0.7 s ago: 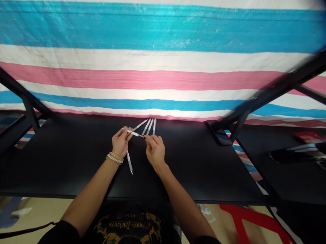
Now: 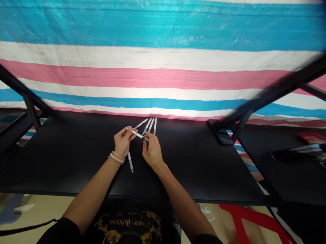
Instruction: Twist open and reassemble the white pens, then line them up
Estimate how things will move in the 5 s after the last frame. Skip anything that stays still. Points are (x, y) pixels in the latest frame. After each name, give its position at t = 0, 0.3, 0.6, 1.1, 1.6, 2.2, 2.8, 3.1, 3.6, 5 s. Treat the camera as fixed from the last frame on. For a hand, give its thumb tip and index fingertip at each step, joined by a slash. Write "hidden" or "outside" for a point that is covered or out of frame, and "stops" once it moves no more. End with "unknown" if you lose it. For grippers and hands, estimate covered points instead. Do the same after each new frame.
white pen with grey grip: (138, 134) (138, 134) (137, 134) (137, 134) (126, 143) (127, 142) (140, 130) (150, 132) (157, 157) (157, 157)
white pen with grey grip: (130, 159) (130, 159) (130, 159) (130, 159) (130, 159) (130, 159) (130, 159) (130, 159) (132, 149) (135, 133)
left hand: (131, 127)/(132, 128) (131, 127)/(131, 128) (129, 126)/(129, 127) (129, 127)/(130, 127) (121, 125)/(125, 128) (114, 124)/(120, 133) (119, 123)/(129, 125) (119, 124)/(124, 125) (124, 126)/(123, 127) (130, 126)/(131, 127)
right hand: (146, 140)/(144, 132) (147, 140)/(149, 130) (146, 140)/(149, 131) (145, 140)/(145, 134) (141, 143)/(142, 136) (132, 151)/(131, 145) (143, 137)/(140, 140) (136, 144)/(138, 138) (135, 158)/(134, 156) (142, 139)/(142, 136)

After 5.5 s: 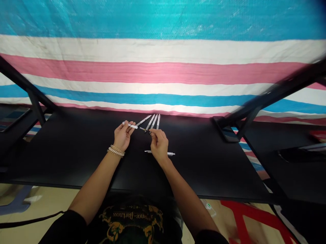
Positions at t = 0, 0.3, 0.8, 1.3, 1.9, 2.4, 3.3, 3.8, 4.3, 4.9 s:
white pen with grey grip: (160, 152) (160, 152) (160, 152) (160, 152) (160, 152) (160, 152) (160, 152) (160, 152) (160, 152) (167, 143)
white pen with grey grip: (135, 127) (137, 128) (139, 130) (139, 130) (138, 131) (137, 132) (128, 137) (129, 136) (147, 129) (147, 123)
left hand: (129, 121)/(128, 123) (131, 122)/(131, 123) (135, 123)/(135, 125) (133, 123)/(134, 125) (134, 123)/(134, 125) (131, 121)/(132, 124) (118, 122)/(122, 127) (117, 120)/(123, 125) (136, 125)/(137, 122) (144, 131)/(143, 125)
right hand: (153, 133)/(149, 131) (152, 134)/(147, 132) (150, 135)/(152, 127) (148, 136)/(149, 129) (146, 135)/(143, 137) (141, 139)/(139, 141) (143, 138)/(142, 140) (139, 141)/(139, 140) (145, 136)/(145, 132) (164, 142)/(164, 143)

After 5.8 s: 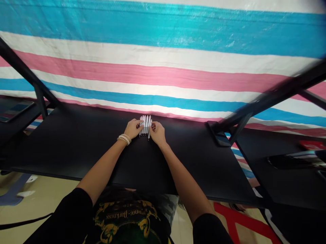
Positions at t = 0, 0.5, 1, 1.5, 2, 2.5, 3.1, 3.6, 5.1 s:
white pen with grey grip: (150, 129) (137, 153) (137, 150) (137, 150) (138, 151) (138, 152) (139, 152) (139, 152) (144, 157)
white pen with grey grip: (143, 125) (128, 149) (125, 150) (127, 150) (129, 152) stops
white pen with grey grip: (141, 125) (126, 151) (122, 151) (124, 150) (126, 153) stops
white pen with grey grip: (145, 125) (131, 148) (129, 150) (129, 150) (131, 152) stops
white pen with grey grip: (147, 125) (133, 148) (132, 150) (132, 149) (133, 152) stops
white pen with grey grip: (149, 125) (136, 147) (134, 148) (134, 149) (135, 151) stops
left hand: (143, 126)/(144, 121) (131, 151)/(133, 145) (126, 154)/(127, 143) (137, 169)/(135, 142) (139, 172)/(138, 145) (140, 172)/(140, 147) (140, 172)/(140, 149) (138, 176)/(139, 147) (124, 147)/(129, 138)
right hand: (151, 126)/(151, 124) (139, 153)/(137, 151) (138, 148)/(137, 146) (137, 149)/(136, 148) (138, 152)/(138, 150) (138, 152)/(138, 150) (138, 151)/(138, 150) (139, 151)/(138, 150) (142, 158)/(141, 157)

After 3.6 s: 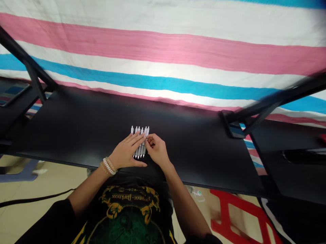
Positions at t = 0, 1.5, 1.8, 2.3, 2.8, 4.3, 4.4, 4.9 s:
white pen with grey grip: (146, 142) (152, 147) (150, 142) (149, 141) (146, 120) (145, 114) (144, 114) (136, 109)
left hand: (145, 166)/(147, 137) (132, 138)/(136, 127) (124, 117)/(133, 115) (138, 112)/(141, 112) (142, 109)/(143, 109) (136, 106)/(137, 108) (136, 106)/(136, 108) (130, 104)/(131, 106)
right hand: (146, 141)/(145, 139) (150, 148)/(148, 147) (149, 146)/(147, 141) (149, 145)/(145, 140) (149, 124)/(150, 121) (153, 119)/(150, 121) (153, 120)/(151, 118) (161, 117)/(157, 113)

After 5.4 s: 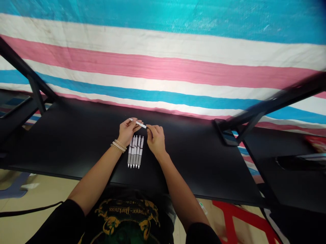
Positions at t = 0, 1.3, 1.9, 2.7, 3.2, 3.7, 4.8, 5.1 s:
white pen with grey grip: (142, 125) (142, 126) (140, 127) (126, 132) (145, 125) (155, 129) (165, 138) (165, 138)
white pen with grey grip: (141, 152) (141, 152) (141, 152) (141, 152) (141, 152) (141, 152) (149, 140) (147, 135)
left hand: (135, 118)/(136, 120) (134, 117)/(135, 118) (131, 115)/(133, 118) (116, 116)/(118, 126) (125, 115)/(143, 118) (129, 115)/(138, 120) (136, 119)/(136, 119) (141, 123)/(145, 122)
right hand: (150, 130)/(146, 124) (150, 130)/(151, 126) (147, 131)/(146, 128) (146, 132)/(146, 130) (145, 133)/(143, 131) (155, 135)/(153, 134) (146, 145)/(144, 145) (147, 137)/(144, 138)

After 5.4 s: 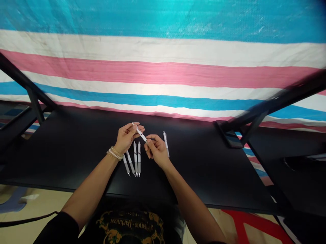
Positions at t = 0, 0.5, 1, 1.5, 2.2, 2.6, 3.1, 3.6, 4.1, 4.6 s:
white pen with grey grip: (143, 137) (141, 132) (140, 133) (130, 126) (139, 130) (139, 130) (143, 133) (142, 134) (141, 135) (132, 142)
left hand: (136, 125)/(138, 125) (133, 123)/(135, 124) (132, 123)/(134, 122) (124, 120)/(125, 120) (131, 122)/(133, 123) (131, 122)/(132, 122) (134, 124)/(135, 124) (134, 124)/(136, 124) (133, 122)/(135, 124) (124, 124)/(128, 125)
right hand: (147, 139)/(146, 138) (149, 137)/(147, 134) (148, 138)/(146, 135) (156, 136)/(152, 132) (151, 138)/(146, 135) (153, 138)/(149, 134) (150, 139)/(154, 130) (149, 138)/(150, 134) (145, 141)/(143, 139) (144, 141)/(144, 137)

